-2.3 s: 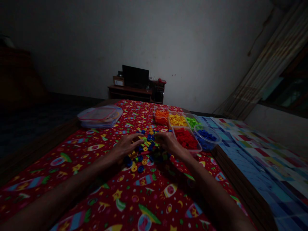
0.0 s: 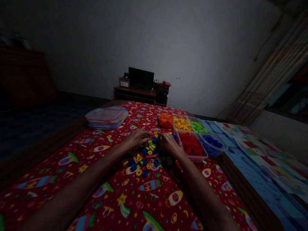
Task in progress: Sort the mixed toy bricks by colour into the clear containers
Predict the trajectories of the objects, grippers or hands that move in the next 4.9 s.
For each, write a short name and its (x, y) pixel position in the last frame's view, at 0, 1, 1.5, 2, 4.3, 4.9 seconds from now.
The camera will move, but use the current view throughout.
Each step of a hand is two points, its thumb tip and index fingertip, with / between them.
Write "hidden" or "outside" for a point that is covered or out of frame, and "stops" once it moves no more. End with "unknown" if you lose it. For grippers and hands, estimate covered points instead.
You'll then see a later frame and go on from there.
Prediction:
green toy bricks: (160, 137) (150, 136) (197, 121) hidden hidden hidden
left hand: (148, 139)/(150, 137) (156, 136)/(153, 133) (138, 127)/(137, 129) (137, 132)/(138, 131) (136, 133)/(136, 134) (132, 146)/(136, 142)
right hand: (162, 141)/(158, 140) (150, 143)/(147, 139) (194, 123)/(194, 122) (191, 116)/(189, 115) (183, 116)/(183, 114) (152, 140)/(152, 142)

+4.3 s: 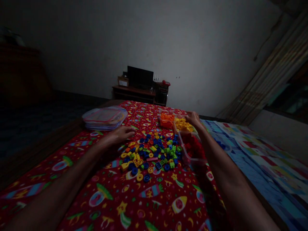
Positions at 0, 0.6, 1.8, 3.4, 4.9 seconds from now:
left hand: (136, 134)/(136, 135) (132, 148)/(137, 144) (134, 149)/(132, 149) unknown
right hand: (185, 116)/(185, 114) (153, 142)/(153, 143) (151, 142)/(147, 142) (185, 113)/(179, 111) (153, 145)/(151, 145)

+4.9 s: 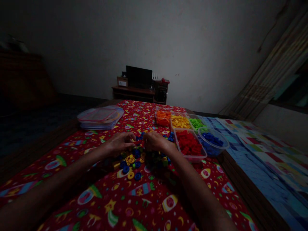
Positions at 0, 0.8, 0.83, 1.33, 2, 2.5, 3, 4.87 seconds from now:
pile of mixed toy bricks: (139, 157) (139, 157) (139, 157) (139, 157) (139, 157) (139, 157) (139, 157) (143, 151)
left hand: (136, 146)/(135, 142) (155, 151)/(159, 147) (158, 153)/(163, 149) (166, 156)/(169, 150) (169, 143)/(170, 144) (165, 124)/(162, 125) (146, 131)/(147, 132) (139, 133)/(142, 136)
right hand: (146, 144)/(144, 143) (185, 127)/(183, 127) (186, 128)/(184, 128) (186, 123)/(185, 124) (182, 123)/(181, 124) (164, 130)/(161, 128) (180, 124)/(179, 124) unknown

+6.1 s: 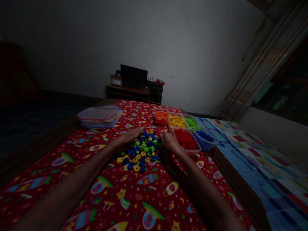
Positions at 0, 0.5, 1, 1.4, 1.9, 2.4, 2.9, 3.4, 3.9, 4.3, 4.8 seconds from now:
pile of mixed toy bricks: (143, 150) (146, 152) (152, 147) stops
blue toy bricks: hidden hidden hidden hidden hidden (159, 140) (155, 137) (207, 126) hidden hidden hidden
left hand: (144, 128)/(147, 129) (143, 165)/(143, 140) (145, 130)/(148, 131) (151, 142)/(156, 141) (153, 138)/(155, 135) (150, 137)/(152, 134) (156, 138)/(155, 132) (141, 144)/(145, 139) (138, 149)/(142, 148) (136, 149)/(141, 148) (140, 144)/(141, 141)
right hand: (160, 135)/(159, 138) (149, 143)/(149, 137) (169, 144)/(162, 141) (166, 143)/(162, 141) (162, 140)/(162, 142) (158, 144)/(157, 143) (156, 143)/(151, 139) (203, 127)/(203, 124) (169, 137)/(164, 136) (165, 144)/(160, 141) (164, 142)/(162, 140)

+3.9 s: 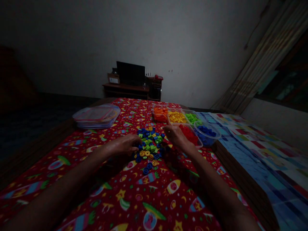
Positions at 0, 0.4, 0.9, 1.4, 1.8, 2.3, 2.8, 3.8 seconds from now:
left hand: (136, 148)/(141, 146) (134, 148)/(140, 146) (139, 143)/(140, 140) (140, 146)/(143, 142) (149, 139)/(149, 133) (152, 137)/(152, 133) (132, 138)/(133, 133) (147, 154)/(148, 144)
right hand: (169, 134)/(163, 133) (165, 142)/(159, 139) (163, 140)/(161, 137) (159, 147)/(157, 146) (154, 143)/(148, 134) (155, 140)/(151, 136) (202, 121)/(204, 117) (165, 145)/(160, 145)

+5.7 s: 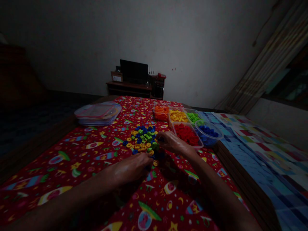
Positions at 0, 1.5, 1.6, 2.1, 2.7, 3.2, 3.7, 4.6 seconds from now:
right hand: (160, 144)/(156, 141) (208, 120)/(206, 117) (196, 118)/(192, 117) (158, 151)/(155, 147) (153, 154)/(145, 147) (155, 147)/(152, 144) (154, 147)/(151, 142) (154, 141)/(154, 142)

